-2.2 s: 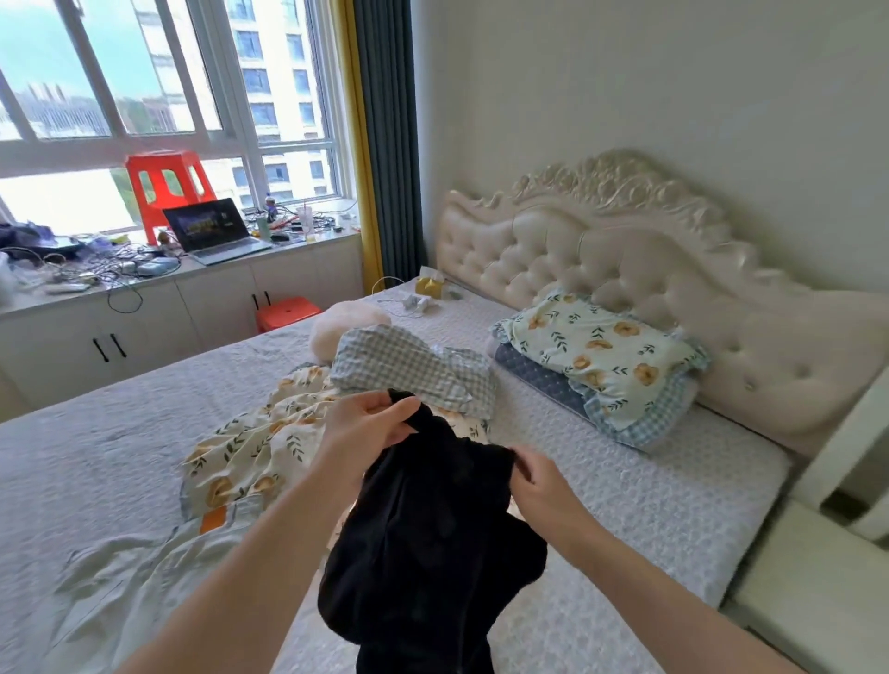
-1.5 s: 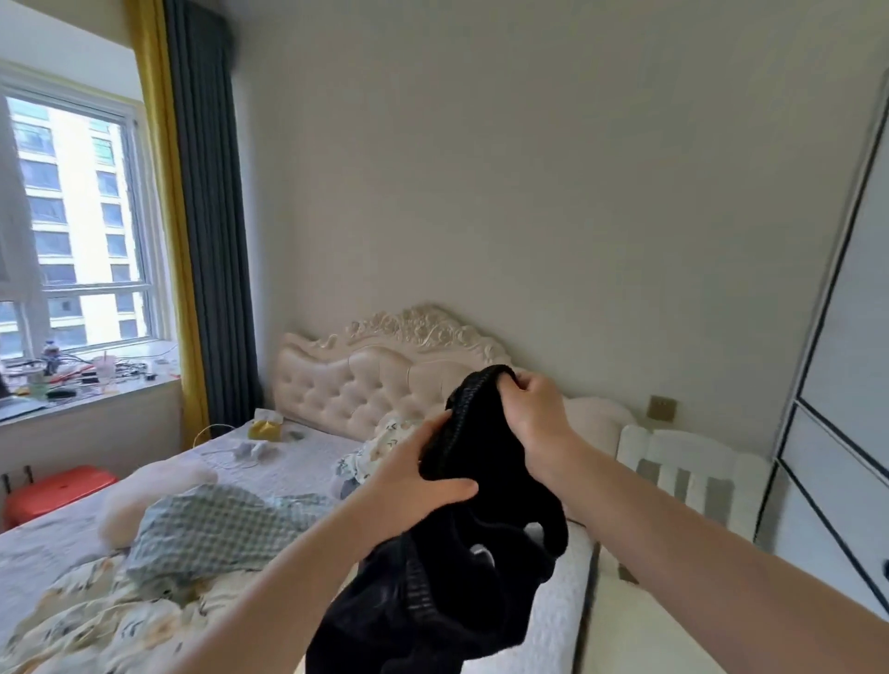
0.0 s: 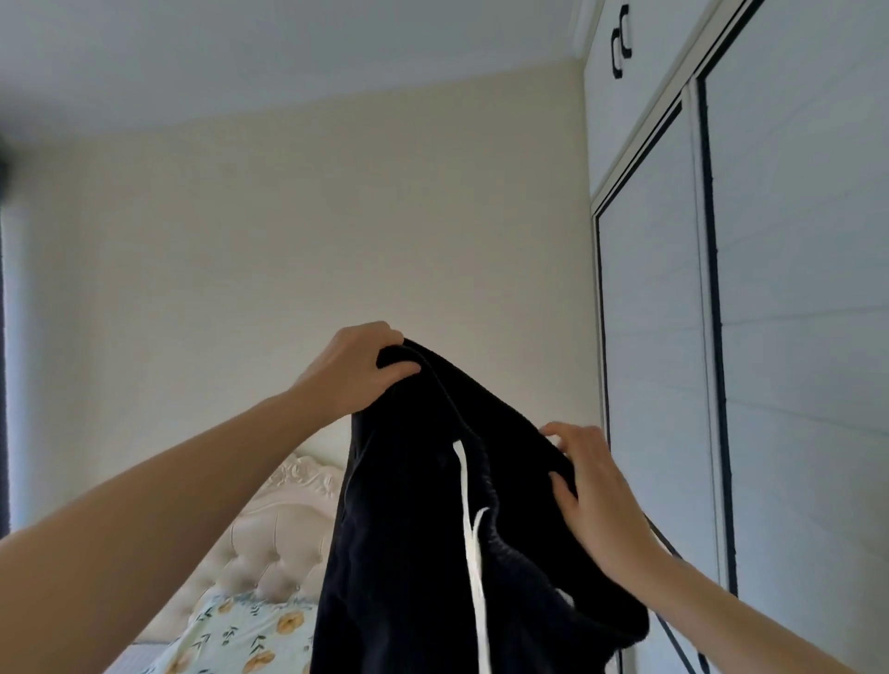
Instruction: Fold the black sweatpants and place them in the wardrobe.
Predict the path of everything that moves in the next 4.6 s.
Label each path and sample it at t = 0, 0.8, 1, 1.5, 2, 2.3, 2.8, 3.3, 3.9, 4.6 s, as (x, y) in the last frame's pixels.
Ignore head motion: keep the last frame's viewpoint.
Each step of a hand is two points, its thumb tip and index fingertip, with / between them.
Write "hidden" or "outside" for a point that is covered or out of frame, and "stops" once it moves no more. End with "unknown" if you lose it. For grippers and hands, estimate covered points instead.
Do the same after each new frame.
black sweatpants: (451, 542) (364, 513) (378, 526) (453, 539) (485, 525) (510, 526) (458, 581) (359, 669) outside outside
left hand: (418, 359)/(397, 369) (289, 295)/(271, 301) (275, 323)/(253, 332) (320, 415)/(262, 409) (366, 369)/(356, 385) (401, 383)/(398, 397) (365, 484)/(336, 486) (255, 591)/(234, 594) outside outside
right hand: (551, 474)/(539, 431) (476, 555)/(482, 546) (511, 471)/(513, 475) (567, 390)/(569, 392) (617, 353)/(605, 364) (638, 347)/(627, 330) (529, 408)/(529, 409) (424, 497)/(423, 500) (312, 562)/(308, 562) (169, 613)/(163, 616)

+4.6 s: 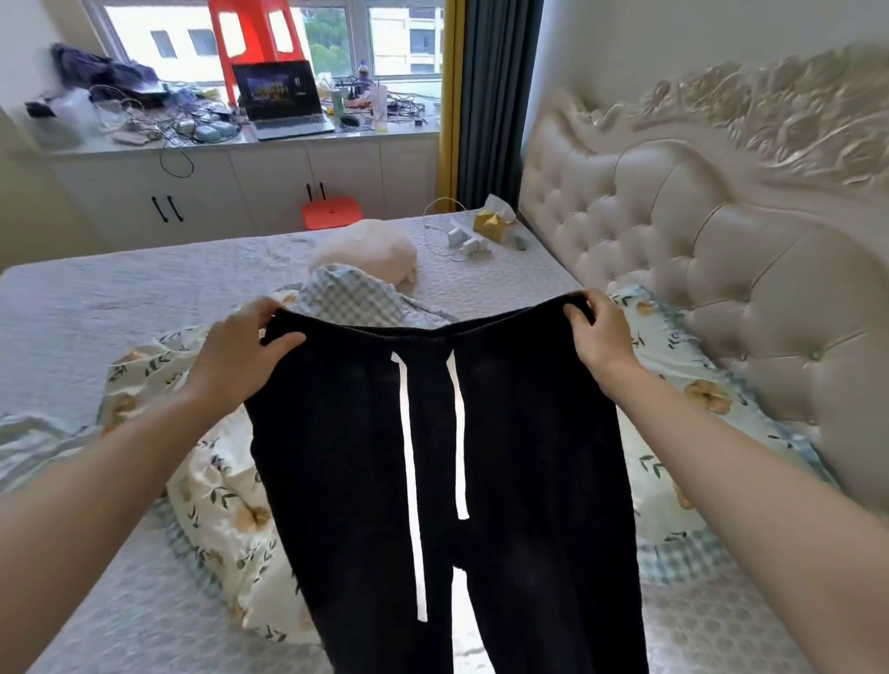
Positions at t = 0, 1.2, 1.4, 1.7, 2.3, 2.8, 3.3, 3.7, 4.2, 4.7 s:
black sweatpants: (451, 493) (424, 445) (430, 445) (434, 451) (438, 448) (389, 463) (385, 476) (382, 482) (383, 527) (389, 559)
left hand: (304, 334)/(289, 321) (361, 358)/(351, 344) (429, 395)/(431, 375) (435, 406)/(436, 381) (429, 403)/(428, 384) (386, 371)/(387, 374) (344, 381)/(346, 384) (346, 397)/(340, 395) (340, 440)/(336, 441) (349, 538)/(352, 531)
right hand: (568, 304)/(562, 302) (487, 360)/(492, 373) (491, 377)/(492, 391) (495, 390)/(497, 411) (482, 384)/(477, 370) (379, 403)/(376, 388) (366, 450)/(369, 458) (347, 459)/(355, 458) (397, 546)/(395, 547) (380, 588)/(376, 575)

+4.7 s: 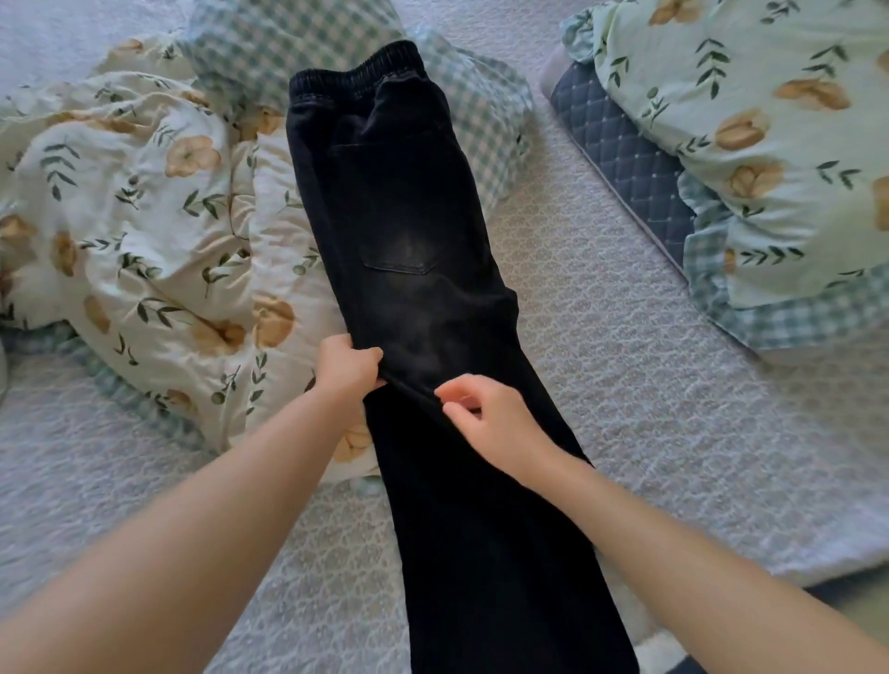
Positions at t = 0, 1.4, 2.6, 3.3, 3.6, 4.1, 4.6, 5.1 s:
black sweatpants: (447, 368) (467, 358) (506, 446) (521, 492) (517, 500) (491, 504) (465, 472) (472, 481)
left hand: (377, 352)/(379, 343) (364, 349)/(370, 361) (547, 558)/(542, 554) (530, 663)/(532, 657) outside outside outside outside
right hand: (445, 405)/(434, 391) (575, 327)/(561, 364) (652, 594)/(623, 568) outside/(641, 656) outside outside outside outside

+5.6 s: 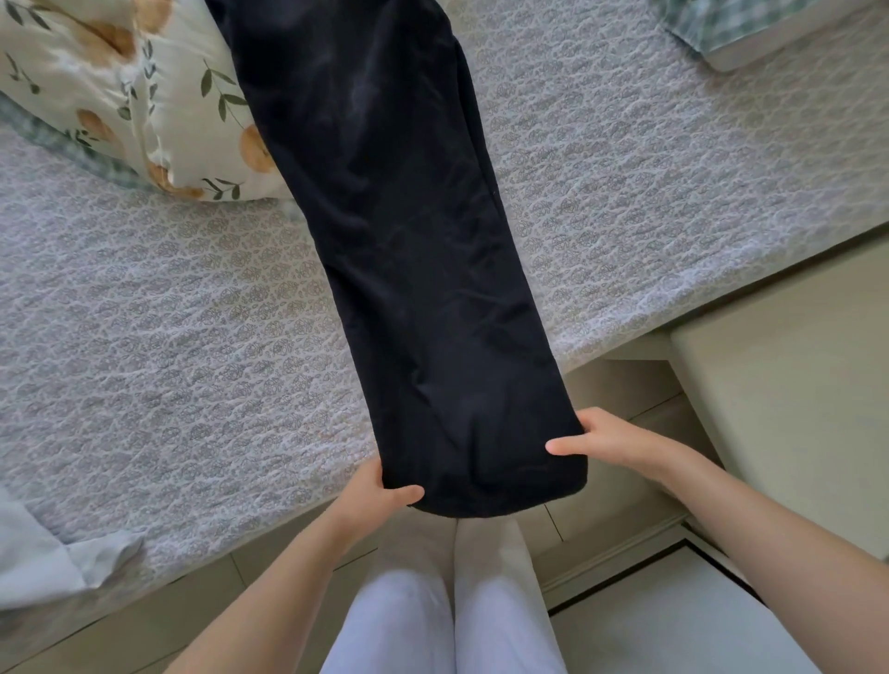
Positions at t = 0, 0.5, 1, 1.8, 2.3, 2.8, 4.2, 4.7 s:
black sweatpants: (400, 215) (403, 222) (371, 111) (395, 129) (461, 183) (463, 187) (431, 142) (421, 117)
left hand: (419, 491)/(419, 456) (388, 434)/(367, 403) (349, 325)/(345, 320) (425, 395)/(423, 389) (524, 439)/(520, 429) (453, 402)/(449, 355) outside outside
right hand: (548, 446)/(534, 433) (561, 372)/(561, 347) (527, 272)/(524, 275) (581, 301)/(571, 304) (683, 344)/(678, 355) (648, 273)/(598, 254) (494, 61)/(504, 71) (485, 56)/(493, 66)

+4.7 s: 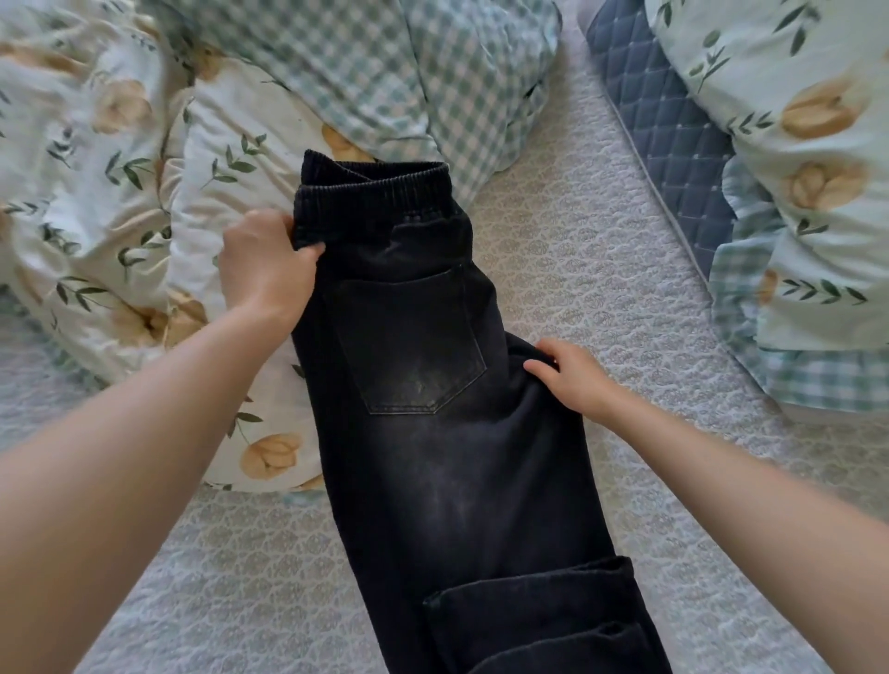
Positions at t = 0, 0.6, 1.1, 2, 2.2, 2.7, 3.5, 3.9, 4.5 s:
black sweatpants: (444, 438) (456, 423) (456, 444) (449, 471) (451, 469) (453, 477) (464, 471) (463, 472) (467, 484)
left hand: (321, 238)/(306, 239) (302, 221)/(275, 217) (544, 483)/(553, 424) (465, 554)/(487, 537) (428, 669)/(488, 634) outside/(498, 660) outside/(488, 656) outside/(467, 656) outside/(457, 662)
right hand: (526, 360)/(533, 371) (541, 378)/(574, 390) (566, 399)/(563, 395) (572, 474)/(516, 458) (568, 485)/(518, 456) (640, 541)/(579, 531) (650, 624)/(586, 615) (673, 606)/(587, 619) (607, 590)/(587, 597)

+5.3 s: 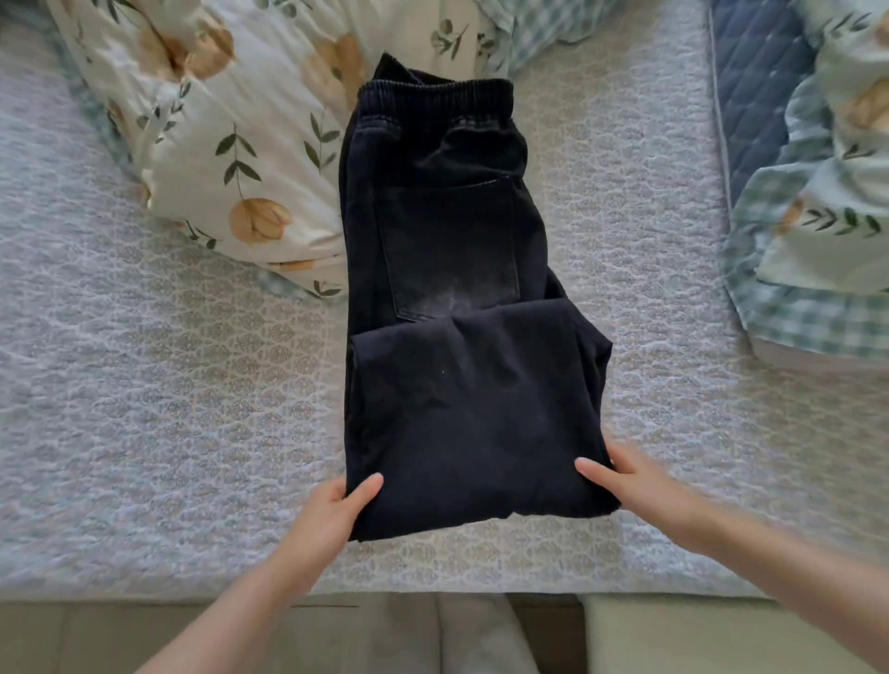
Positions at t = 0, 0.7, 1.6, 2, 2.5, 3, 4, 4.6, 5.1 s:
black sweatpants: (458, 327) (478, 338) (473, 343) (463, 340) (466, 338) (458, 336) (494, 445) (485, 325) (483, 336)
left hand: (383, 476)/(397, 489) (511, 380)/(513, 340) (516, 465)/(551, 454) (534, 365)/(518, 337) (390, 411)/(448, 400) (360, 400)/(422, 407) (405, 457)/(432, 450) (391, 375)/(394, 357) (390, 368)/(375, 365)
right hand: (575, 458)/(558, 439) (608, 506)/(601, 497) (524, 378)/(548, 374) (576, 339)/(552, 363) (618, 377)/(533, 396) (559, 362)/(504, 374) (581, 447)/(549, 433) (587, 356)/(585, 349) (580, 361)/(590, 354)

